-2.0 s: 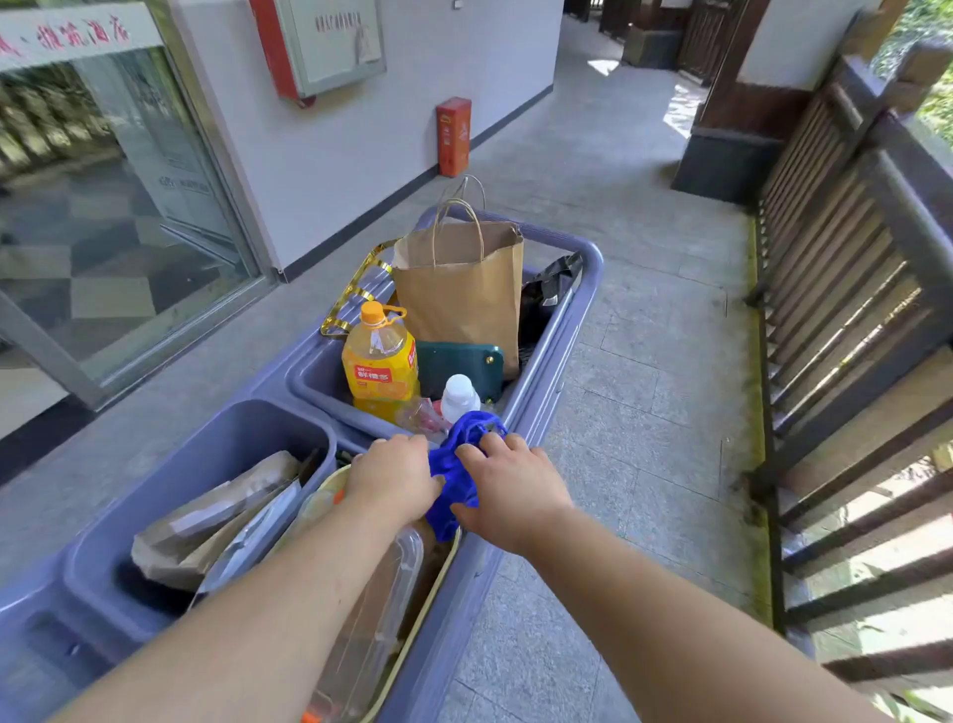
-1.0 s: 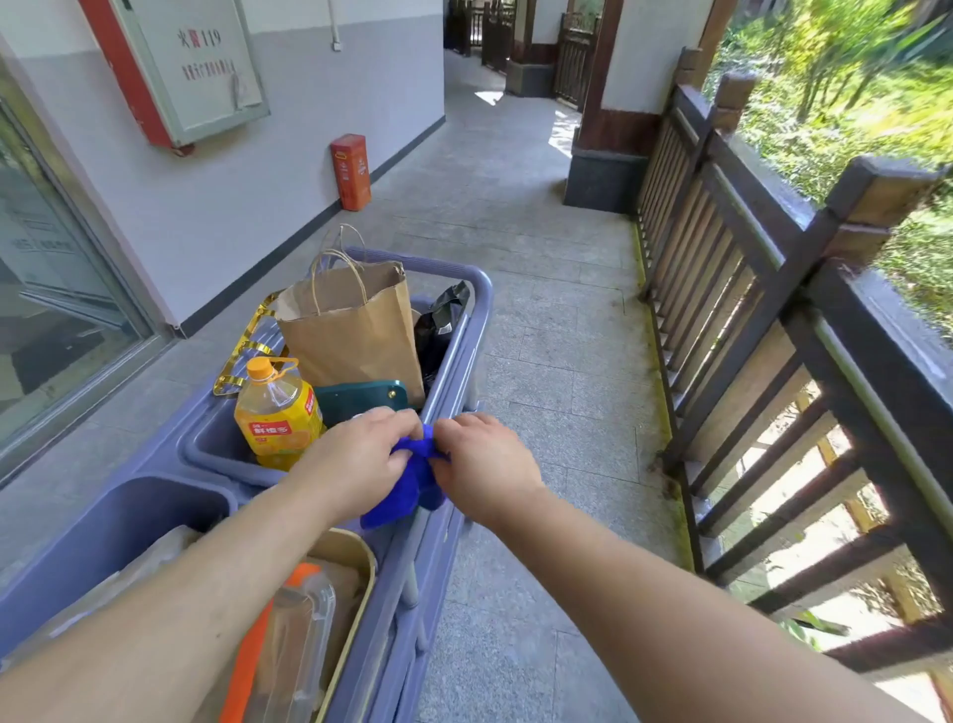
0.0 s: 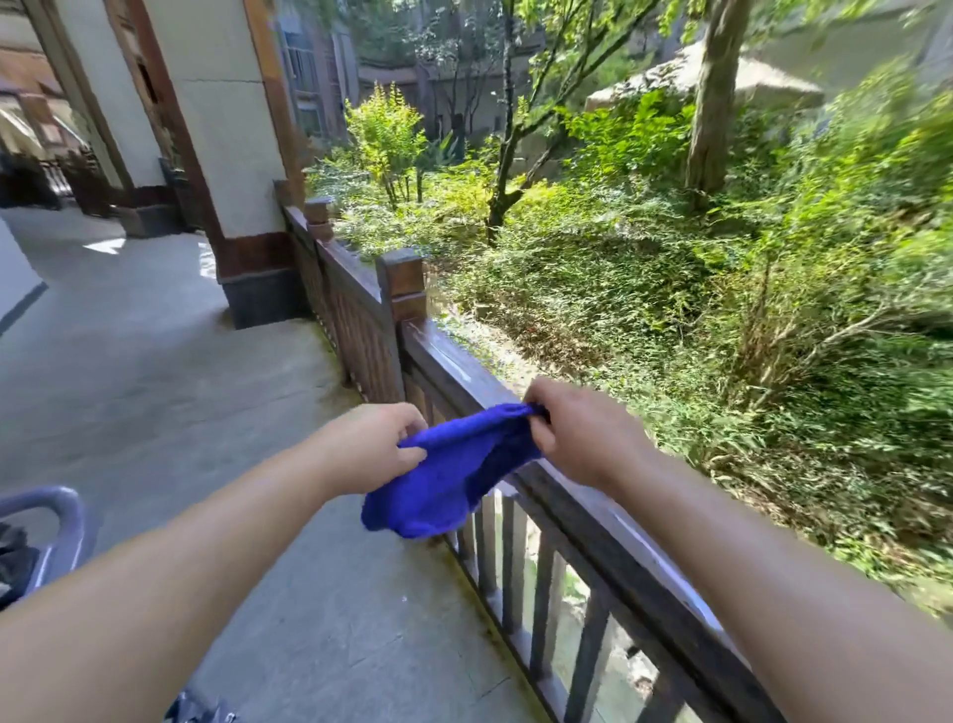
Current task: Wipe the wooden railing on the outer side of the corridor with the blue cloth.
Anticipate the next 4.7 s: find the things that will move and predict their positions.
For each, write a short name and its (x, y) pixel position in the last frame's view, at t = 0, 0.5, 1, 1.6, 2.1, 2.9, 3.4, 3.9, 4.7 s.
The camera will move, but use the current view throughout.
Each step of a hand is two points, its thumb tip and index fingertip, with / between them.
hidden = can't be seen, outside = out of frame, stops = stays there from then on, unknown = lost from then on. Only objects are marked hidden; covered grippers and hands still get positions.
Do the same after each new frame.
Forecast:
blue cloth: (450, 471) (683, 419) (792, 459) (764, 585) (753, 587) (698, 562) (642, 514) (669, 549) (608, 494)
left hand: (417, 449)/(415, 442) (705, 379)/(698, 368) (750, 422)/(768, 416) (739, 556)/(768, 567) (721, 633)/(749, 621) (671, 576)/(682, 567) (640, 540)/(625, 522) (641, 560)/(659, 564) (604, 486)/(620, 493)
right hand: (534, 413)/(530, 410) (715, 420)/(708, 410) (905, 491)/(857, 468) (800, 624)/(798, 593) (765, 630)/(797, 610) (696, 592)/(773, 571) (665, 579)/(738, 565) (670, 593)/(742, 578) (620, 553)/(692, 535)

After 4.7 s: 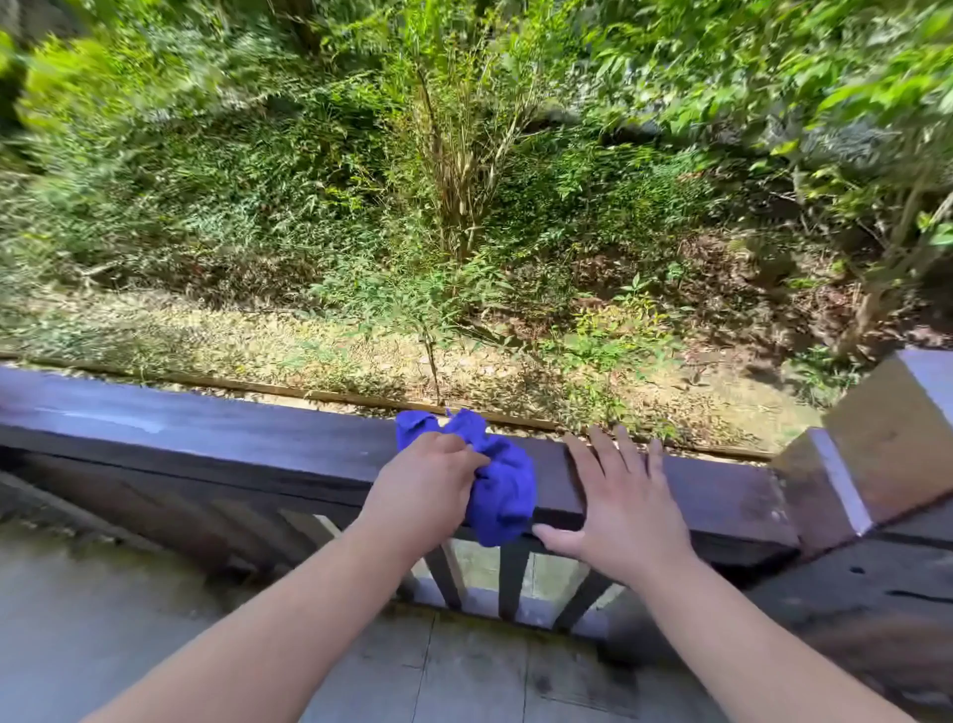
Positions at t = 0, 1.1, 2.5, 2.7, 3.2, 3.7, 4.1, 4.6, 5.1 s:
blue cloth: (476, 471) (261, 446) (120, 424) (60, 414) (40, 406) (118, 407) (40, 411) outside outside
left hand: (468, 468)/(486, 457) (249, 450)/(265, 436) (101, 427)/(138, 418) (37, 428)/(62, 415) (33, 413)/(55, 405) (115, 425)/(142, 422) (18, 426)/(48, 415) outside outside
right hand: (535, 530)/(573, 441) (416, 500)/(468, 430) (144, 464)/(211, 379) (114, 453)/(192, 385) (119, 452)/(197, 395) (118, 460)/(198, 401) (71, 456)/(148, 379) outside/(29, 360) outside/(30, 362)

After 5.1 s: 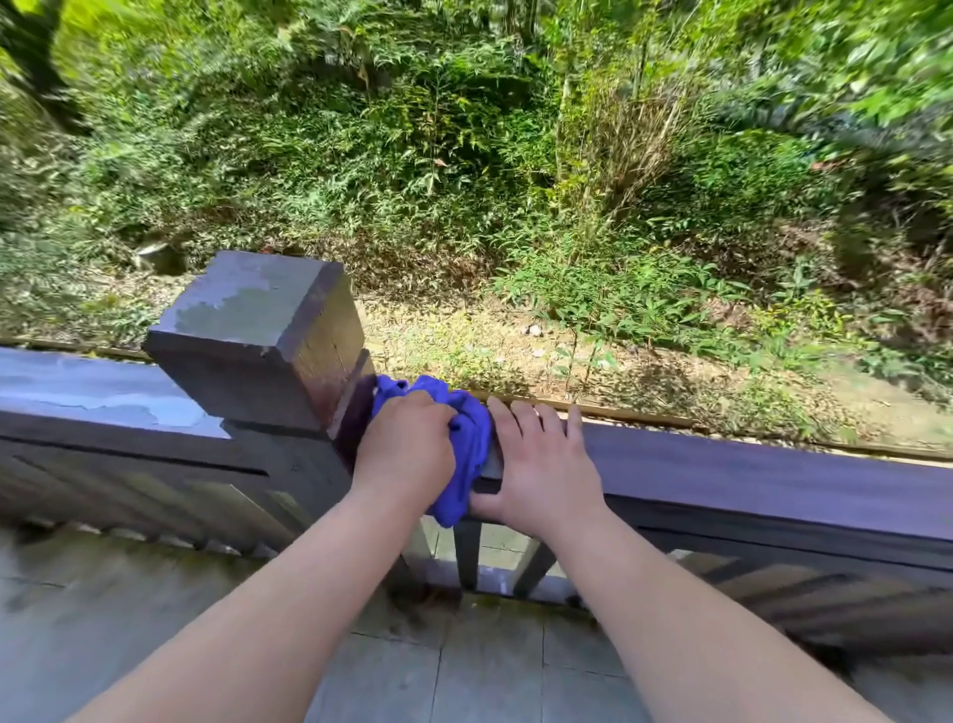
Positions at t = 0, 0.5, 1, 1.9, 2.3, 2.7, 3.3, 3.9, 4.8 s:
blue cloth: (444, 440) (498, 455) (678, 461) (421, 434) (428, 481) (221, 558) (134, 393) (135, 394) (88, 399)
left hand: (433, 424)/(455, 421) (487, 479)/(503, 465) (691, 494)/(702, 489) (428, 460)/(441, 453) (407, 488)/(429, 488) (180, 563)/(219, 538) (122, 408)/(149, 394) (121, 413)/(160, 408) (53, 410)/(83, 398)
right hand: (452, 493)/(496, 404) (527, 502)/(544, 400) (684, 516)/(694, 419) (425, 503)/(464, 405) (452, 543)/(493, 461) (245, 618)/(286, 574) (188, 421)/(204, 320) (142, 453)/(219, 356) (107, 448)/(193, 360)

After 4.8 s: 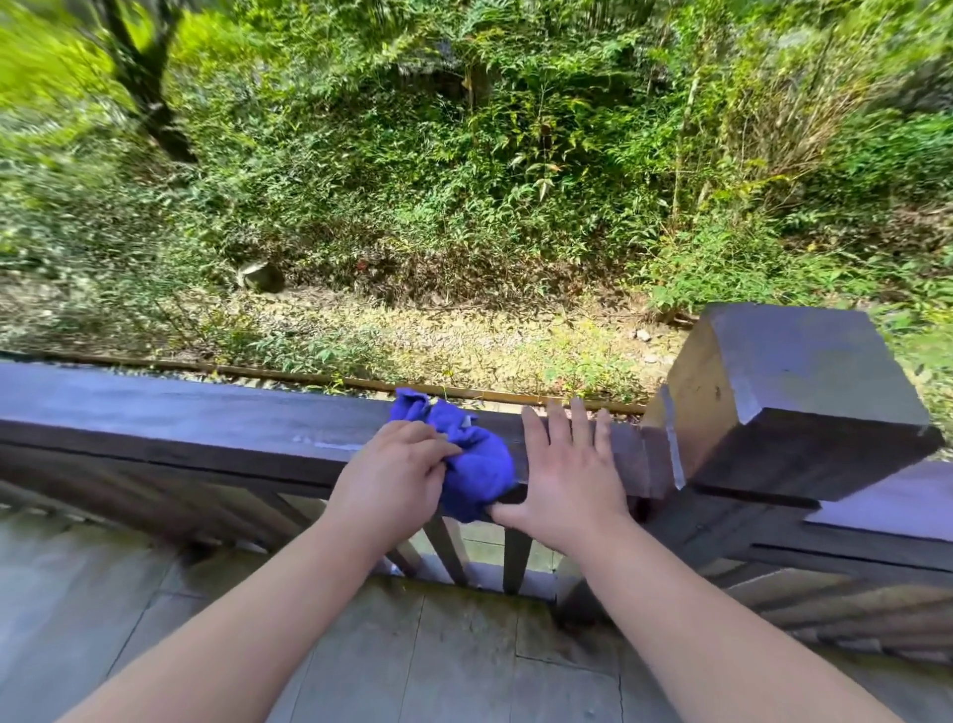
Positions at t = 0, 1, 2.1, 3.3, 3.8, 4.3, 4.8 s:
blue cloth: (460, 452) (289, 443) (255, 412) outside outside outside outside
left hand: (434, 465)/(452, 450) (265, 450)/(291, 440) (255, 441)/(281, 434) outside/(8, 404) outside outside/(15, 398) outside
right hand: (483, 503)/(531, 403) (306, 490)/(359, 393) (300, 476)/(327, 395) (35, 448)/(104, 370) (30, 450)/(92, 373) (23, 438)/(88, 368) outside/(44, 360)

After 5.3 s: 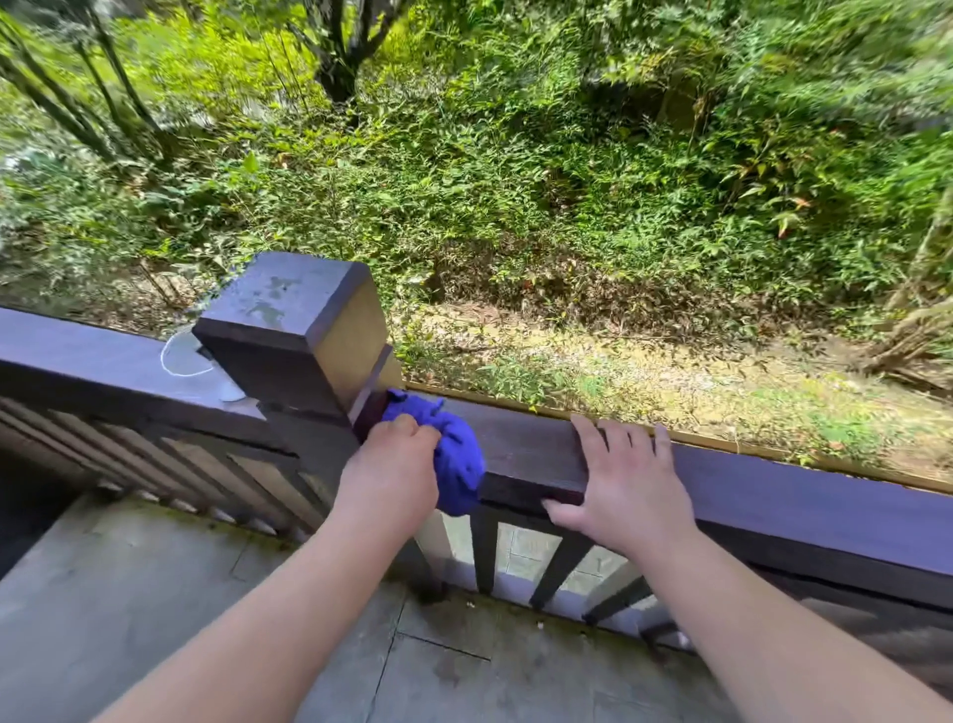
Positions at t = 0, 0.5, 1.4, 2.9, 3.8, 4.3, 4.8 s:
blue cloth: (442, 447) (449, 442) (609, 474) (433, 483) (610, 456) (788, 490) outside
left hand: (416, 459)/(432, 438) (431, 430)/(445, 423) (604, 476)/(621, 465) (421, 489)/(405, 470) (629, 464)/(642, 456) (812, 505)/(830, 499) outside
right hand: (544, 500)/(580, 416) (546, 499)/(581, 416) (686, 539)/(703, 443) (716, 542)/(730, 454) (713, 538)/(721, 447) (892, 578)/(885, 476) outside

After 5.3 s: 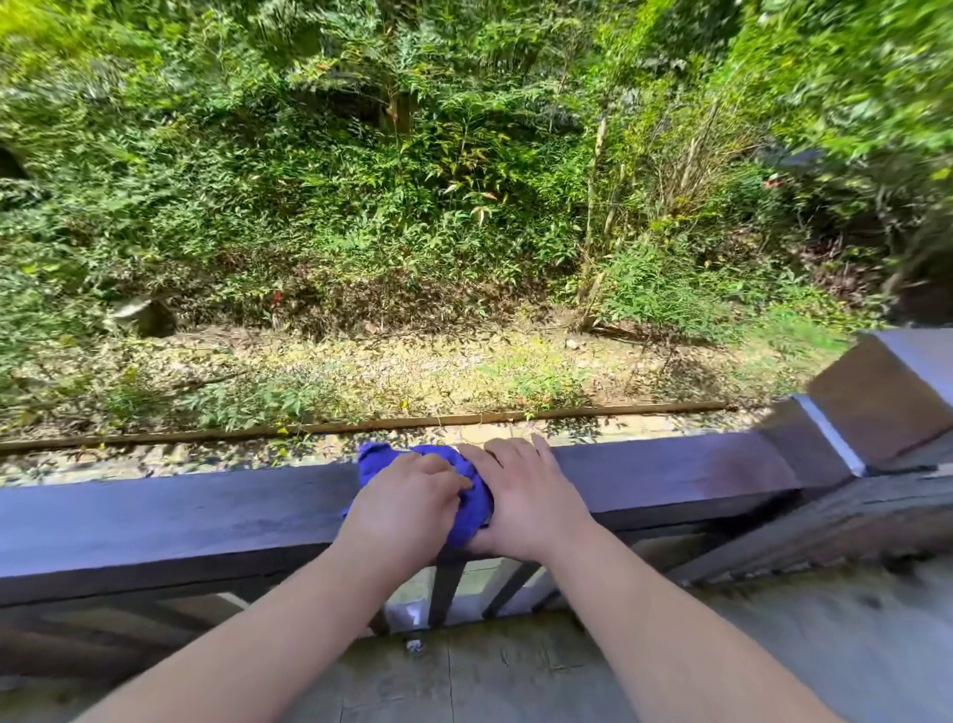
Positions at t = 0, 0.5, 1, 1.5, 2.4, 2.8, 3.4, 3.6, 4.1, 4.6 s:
blue cloth: (435, 483) (433, 486) (600, 483) (659, 480) (708, 467) (717, 461) (738, 448) (761, 453) (938, 649) outside
left hand: (453, 485)/(476, 473) (446, 489)/(465, 480) (615, 488)/(626, 478) (671, 486)/(681, 475) (723, 475)/(734, 474) (737, 467)/(745, 469) (767, 479)/(774, 484) (784, 457)/(795, 456) (947, 661)/(942, 667) outside
right hand: (451, 536)/(462, 447) (517, 531)/(529, 441) (679, 512)/(666, 434) (704, 516)/(692, 437) (724, 510)/(721, 406) (717, 512)/(719, 409) (772, 529)/(788, 435) (837, 570)/(822, 500) outside outside

